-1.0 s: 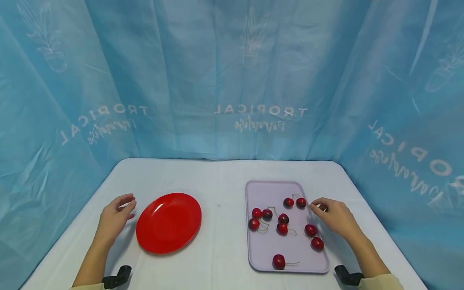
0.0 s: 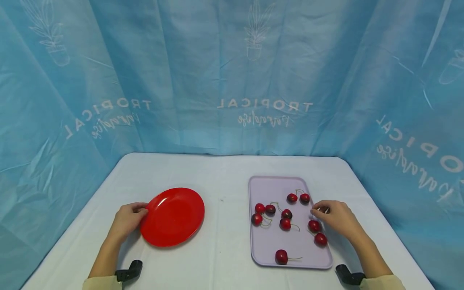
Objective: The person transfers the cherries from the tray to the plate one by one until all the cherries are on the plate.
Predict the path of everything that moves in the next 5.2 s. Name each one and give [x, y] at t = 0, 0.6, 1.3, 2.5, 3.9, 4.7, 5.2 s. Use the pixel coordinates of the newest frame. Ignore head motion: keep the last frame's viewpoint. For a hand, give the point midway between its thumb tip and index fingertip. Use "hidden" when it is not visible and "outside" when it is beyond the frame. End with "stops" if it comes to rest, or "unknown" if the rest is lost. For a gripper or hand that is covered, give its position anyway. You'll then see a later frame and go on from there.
dark red cherry: [315, 226] [314, 226] [312, 219] [299, 210] [275, 209] [266, 209] [258, 208]
right hand: [313, 212] [312, 211] [311, 204] [298, 196] [271, 197] [262, 196] [253, 196]

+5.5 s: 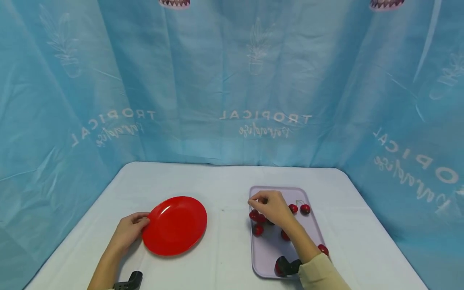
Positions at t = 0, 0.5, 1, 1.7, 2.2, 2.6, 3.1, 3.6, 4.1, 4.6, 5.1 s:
dark red cherry: [254, 214] [244, 214] [235, 215] [227, 215] [219, 214] [209, 212] [199, 216] [192, 218] [182, 220] [173, 222] [168, 223]
right hand: [250, 203] [239, 203] [231, 203] [221, 203] [212, 202] [203, 202] [192, 207] [184, 208] [173, 212] [164, 214] [161, 218]

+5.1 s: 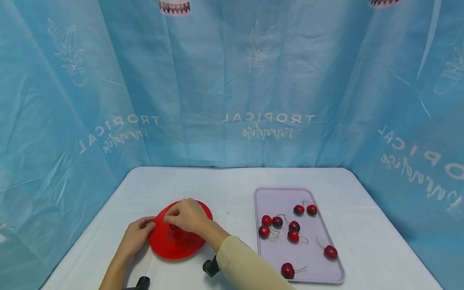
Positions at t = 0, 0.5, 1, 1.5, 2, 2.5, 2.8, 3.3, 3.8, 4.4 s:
dark red cherry: [174, 226] [168, 231] stops
right hand: [166, 221] [162, 224] [174, 218] [187, 218] [204, 214] [214, 213] [222, 214] [232, 214] [242, 216] [256, 215]

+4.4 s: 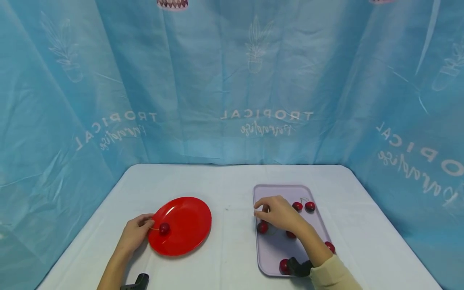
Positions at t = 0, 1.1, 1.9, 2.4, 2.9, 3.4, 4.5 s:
pair of red cherries: [262, 226] [262, 226] [262, 226] [264, 227] [262, 226] [260, 219] [253, 214]
right hand: [255, 212] [273, 224] [277, 229] [278, 232] [277, 230] [275, 223] [268, 217]

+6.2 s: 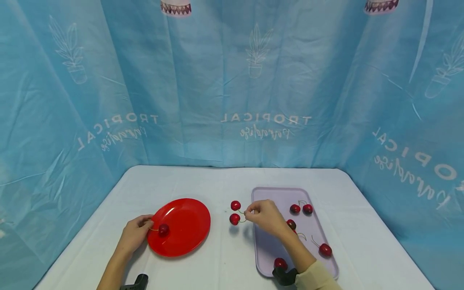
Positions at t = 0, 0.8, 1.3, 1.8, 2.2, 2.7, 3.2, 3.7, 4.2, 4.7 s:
pair of red cherries: [235, 213] [225, 213] [218, 214] [209, 215] [204, 216] [197, 216] [193, 220] [187, 221] [180, 220] [175, 220]
right hand: [247, 215] [236, 215] [229, 216] [220, 217] [214, 217] [209, 218] [203, 221] [196, 221] [191, 224] [187, 226]

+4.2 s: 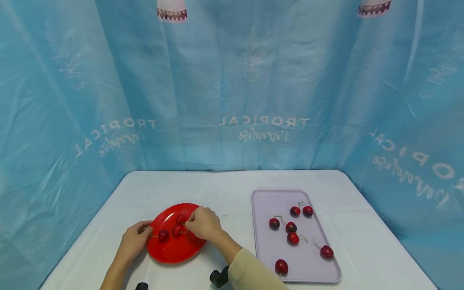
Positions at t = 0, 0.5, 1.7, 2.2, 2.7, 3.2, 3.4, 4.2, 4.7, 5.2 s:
right hand: [190, 229] [187, 231] [194, 219] [204, 219] [216, 217] [224, 218] [226, 217] [236, 214] [242, 213] [253, 212]

